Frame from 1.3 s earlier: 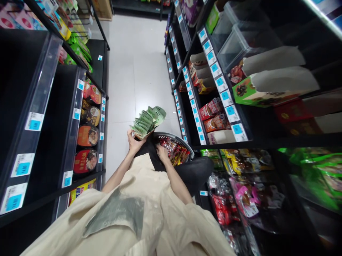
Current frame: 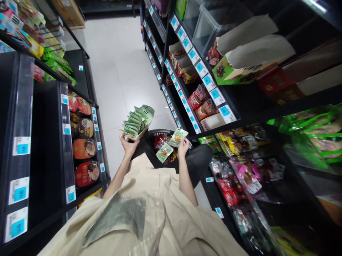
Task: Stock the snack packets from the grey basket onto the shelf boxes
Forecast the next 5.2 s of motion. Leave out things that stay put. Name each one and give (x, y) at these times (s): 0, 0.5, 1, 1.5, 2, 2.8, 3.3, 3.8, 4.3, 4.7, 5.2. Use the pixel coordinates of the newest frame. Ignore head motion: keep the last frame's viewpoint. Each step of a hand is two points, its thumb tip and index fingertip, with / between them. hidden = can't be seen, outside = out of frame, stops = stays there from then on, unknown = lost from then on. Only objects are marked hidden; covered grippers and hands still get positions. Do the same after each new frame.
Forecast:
light green snack packets: (178, 137) (184, 145) (180, 143) (176, 142) (172, 128) (149, 108) (145, 109) (143, 112) (142, 111) hidden hidden
right hand: (182, 138)/(182, 139) (182, 140)/(179, 142) (185, 137)/(172, 136) (178, 138)/(171, 137) (172, 128)/(175, 124) (146, 108)/(151, 108) (144, 112)/(145, 110) (143, 115)/(143, 113) (144, 116)/(144, 117) (144, 120)/(142, 117) (136, 109)/(129, 105)

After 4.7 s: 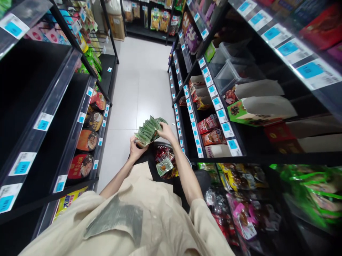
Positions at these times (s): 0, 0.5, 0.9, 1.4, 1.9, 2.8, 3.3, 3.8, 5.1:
cardboard display box of green snack packets: (149, 132) (148, 132) (149, 133) (149, 133) (148, 133) (149, 136) (148, 143) (144, 146) (151, 145)
left hand: (147, 146)/(138, 139) (147, 145)/(138, 138) (148, 146)/(139, 138) (147, 146)/(138, 138) (147, 146)/(138, 137) (148, 146)/(139, 138) (138, 156)/(130, 139) (135, 161)/(134, 145) (153, 155)/(159, 142)
right hand: (158, 130)/(156, 127) (154, 119)/(148, 114) (158, 122)/(153, 116) (157, 126)/(156, 121) (154, 121)/(152, 119) (152, 129)/(149, 129) (168, 149)/(170, 127) (147, 153)/(157, 134) (147, 155)/(160, 137)

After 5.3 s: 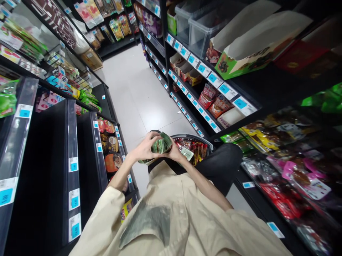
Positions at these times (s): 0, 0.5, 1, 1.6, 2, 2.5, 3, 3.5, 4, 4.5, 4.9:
light green snack packets: (186, 153) (186, 153) (186, 153) (186, 153) (186, 153) (186, 153) (186, 153) (183, 159) (188, 143) (187, 137) (172, 130)
left hand: (164, 156)/(165, 140) (161, 157)/(163, 145) (159, 147)/(160, 136) (161, 144)/(159, 139) (164, 151)/(162, 140) (150, 165)/(138, 145) (148, 156)/(137, 146) stops
right hand: (160, 156)/(164, 135) (159, 156)/(163, 135) (158, 156)/(164, 135) (159, 156)/(166, 135) (159, 158)/(166, 136) (164, 157)/(168, 137) (174, 150)/(173, 138) (183, 157)/(183, 152) (189, 151)/(191, 141) (183, 137)/(185, 129) (167, 133)/(169, 132)

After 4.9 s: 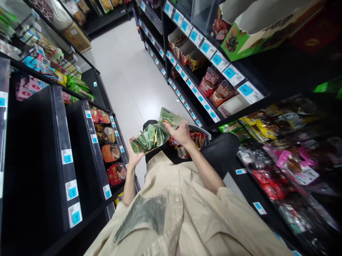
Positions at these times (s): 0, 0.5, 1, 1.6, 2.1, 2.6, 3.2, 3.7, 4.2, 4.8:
light green snack packets: hidden (162, 127) (168, 136) (156, 133) (142, 131) (133, 138) (137, 132) hidden hidden hidden
left hand: (144, 148)/(134, 137) (145, 149)/(134, 138) (145, 150)/(135, 138) (146, 149)/(135, 138) (147, 149)/(135, 137) (150, 150)/(137, 137) (154, 152)/(137, 138) (153, 151)/(138, 138) (151, 151)/(137, 140) (147, 149)/(137, 141)
right hand: (164, 123)/(166, 122) (178, 119)/(176, 117) (194, 108)/(177, 114) (176, 114)/(182, 113) (168, 116)/(172, 114) (165, 128)/(164, 125) (167, 130)/(167, 131) (168, 133)/(167, 133) (163, 134)/(162, 137) outside

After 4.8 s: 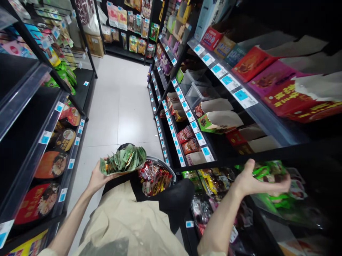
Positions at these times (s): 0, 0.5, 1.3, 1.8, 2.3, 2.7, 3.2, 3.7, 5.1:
cardboard display box of green snack packets: (123, 161) (144, 139) (174, 119) (182, 120) stops
left hand: (117, 173)/(108, 159) (139, 147)/(132, 134) (171, 125)/(167, 116) (184, 126)/(181, 117) (182, 129)/(180, 120) (176, 130)/(172, 120) (145, 184)/(148, 180) (149, 179)/(146, 179) (147, 170)/(149, 168)
right hand: (246, 160)/(286, 174) (229, 176)/(239, 179) (182, 183)/(180, 184) (183, 182)/(180, 184) (182, 181)/(180, 183) (182, 182)/(180, 184) (181, 183)/(180, 183) stops

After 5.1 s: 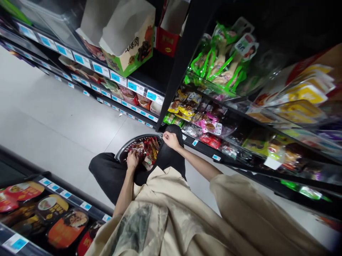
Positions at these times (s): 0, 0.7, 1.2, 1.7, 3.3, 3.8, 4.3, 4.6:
grey shopping basket of snacks: (141, 153) (141, 154) (135, 151) (131, 157) (50, 133) outside stops
small clear packet of red-brown snack: hidden (136, 152) (123, 170) (124, 194) (89, 176) (78, 179) (76, 177) (97, 147)
left hand: (136, 155)/(137, 151) (134, 157)/(134, 151) (120, 172)/(121, 169) (120, 199)/(121, 195) (87, 169)/(89, 170) (76, 180)/(83, 176) (78, 187)/(86, 176) (85, 163)/(86, 150)
right hand: (164, 136)/(163, 138) (161, 138)/(160, 138) (159, 136)/(161, 135) (159, 138)/(161, 137) (125, 129)/(127, 128) unknown

